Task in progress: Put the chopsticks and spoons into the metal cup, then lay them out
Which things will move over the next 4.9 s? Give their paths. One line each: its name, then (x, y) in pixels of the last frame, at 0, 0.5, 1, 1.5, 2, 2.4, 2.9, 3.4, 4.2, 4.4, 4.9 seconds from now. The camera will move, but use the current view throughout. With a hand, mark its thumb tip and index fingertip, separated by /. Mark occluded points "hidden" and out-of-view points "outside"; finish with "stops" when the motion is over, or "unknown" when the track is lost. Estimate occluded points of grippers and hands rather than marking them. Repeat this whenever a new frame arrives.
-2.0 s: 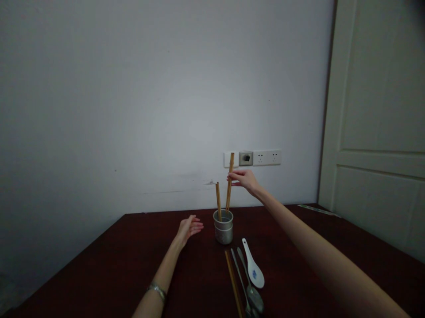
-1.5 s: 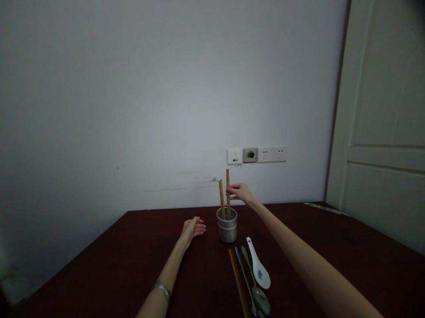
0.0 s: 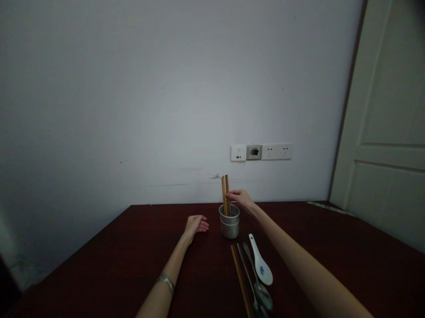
pair of reddish-brown wooden chopsticks: (240, 279) (240, 279) (240, 279) (240, 279) (240, 279) (240, 279) (240, 279) (240, 279) (247, 308) (249, 315) (242, 291)
left hand: (203, 216)/(206, 220) (203, 216)/(206, 220) (203, 216)/(206, 220) (204, 217)/(207, 221) (204, 217)/(207, 221) (205, 219)/(208, 222) (207, 223)/(210, 227) (235, 259)/(229, 260) unknown
right hand: (226, 195)/(226, 196) (226, 197)/(226, 195) (226, 195)/(226, 195) (225, 197)/(225, 196) (240, 198)/(238, 199) (271, 230)/(268, 225) (272, 235)/(269, 229) (273, 236)/(269, 229) (273, 236)/(269, 229) (273, 236)/(269, 229) (274, 232)/(269, 223)

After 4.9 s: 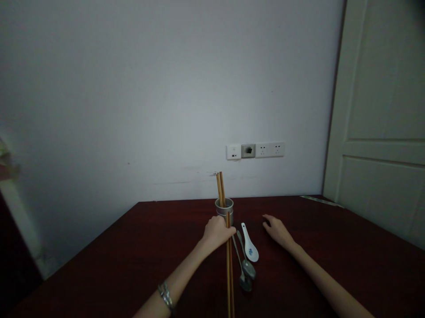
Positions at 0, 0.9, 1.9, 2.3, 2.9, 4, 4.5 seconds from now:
pair of reddish-brown wooden chopsticks: (230, 263) (234, 221) (234, 222) (234, 222) (233, 224) (236, 173) (227, 180)
left hand: (230, 229)/(226, 233) (235, 200)/(230, 203) (236, 193)/(238, 194) (235, 192)/(237, 194) (237, 193)/(240, 197) (196, 198)/(199, 200) (193, 207)/(196, 209)
right hand: (265, 222)/(262, 215) (232, 213)/(231, 218) (234, 223)/(226, 223) (234, 223)/(226, 224) (232, 221)/(226, 223) (235, 165)/(236, 168) (225, 171)/(226, 173)

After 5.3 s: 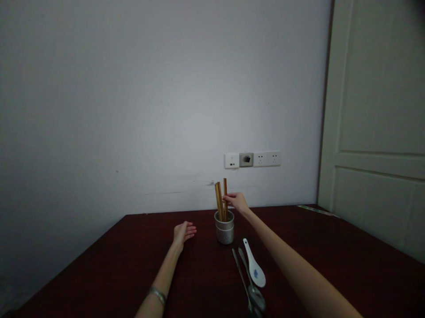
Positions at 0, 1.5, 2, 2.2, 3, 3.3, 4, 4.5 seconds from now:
left hand: (188, 223)/(192, 224) (189, 224)/(192, 225) (189, 224)/(192, 225) (188, 224)/(192, 225) (189, 226)/(191, 230) (196, 220)/(195, 233) (241, 268)/(235, 276) (243, 266)/(237, 263)
right hand: (222, 197)/(223, 199) (229, 205)/(228, 202) (276, 232)/(270, 227) (280, 237)/(275, 230) (280, 242)/(276, 235) stops

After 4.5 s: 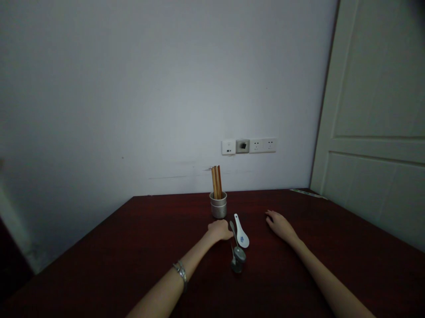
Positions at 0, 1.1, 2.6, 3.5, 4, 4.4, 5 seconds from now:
slim metal spoon with small round bowl: (232, 248) (226, 241) (238, 201) (227, 191) (217, 187) (220, 195) (216, 195)
left hand: (231, 234)/(228, 232) (226, 224)/(225, 231) (245, 214)/(241, 226) (222, 192)/(224, 194) (213, 178)/(215, 179) (223, 183)/(225, 186) (217, 180)/(219, 183)

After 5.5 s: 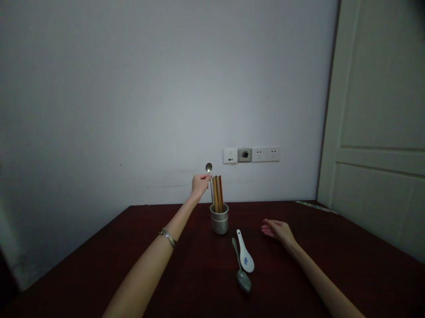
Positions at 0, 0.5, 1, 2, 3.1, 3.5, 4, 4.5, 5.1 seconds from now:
slim metal spoon with small round bowl: (211, 188) (212, 195) (213, 199) stops
left hand: (211, 176)/(213, 179) (212, 185)/(212, 189) (213, 191)/(213, 197) (214, 199)/(214, 204) (213, 201)/(212, 201) (208, 201)/(208, 205) (233, 252)/(234, 255) (235, 255)/(235, 263) (239, 258)/(238, 267)

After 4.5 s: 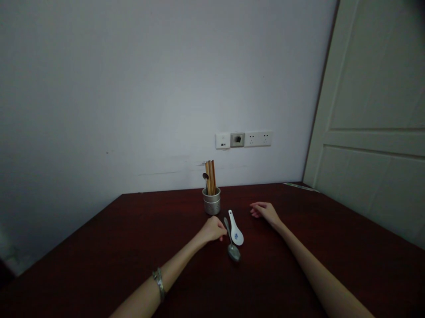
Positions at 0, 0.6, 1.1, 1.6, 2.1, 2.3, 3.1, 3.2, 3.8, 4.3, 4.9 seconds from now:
metal spoon with large oval bowl: (230, 241) (230, 241) (230, 241) (231, 239) (230, 239) (229, 239) (222, 229) (221, 225) (225, 225) (226, 210) (222, 185)
left hand: (225, 232)/(226, 239) (229, 234)/(228, 242) (230, 232)/(227, 242) (230, 232)/(225, 242) (229, 233)/(225, 240) (229, 233)/(225, 239) (226, 223)/(216, 224) (224, 219)/(215, 220) (228, 216)/(220, 221) (218, 200)/(221, 208) (225, 192)/(224, 191)
right hand: (252, 206)/(251, 206) (252, 206)/(251, 206) (252, 206)/(251, 207) (252, 207)/(251, 207) (252, 207)/(251, 207) (252, 207)/(250, 207) (252, 206)/(250, 206) (252, 206)/(251, 204) (228, 195)/(226, 200) (234, 190)/(233, 192) (239, 187)/(241, 186)

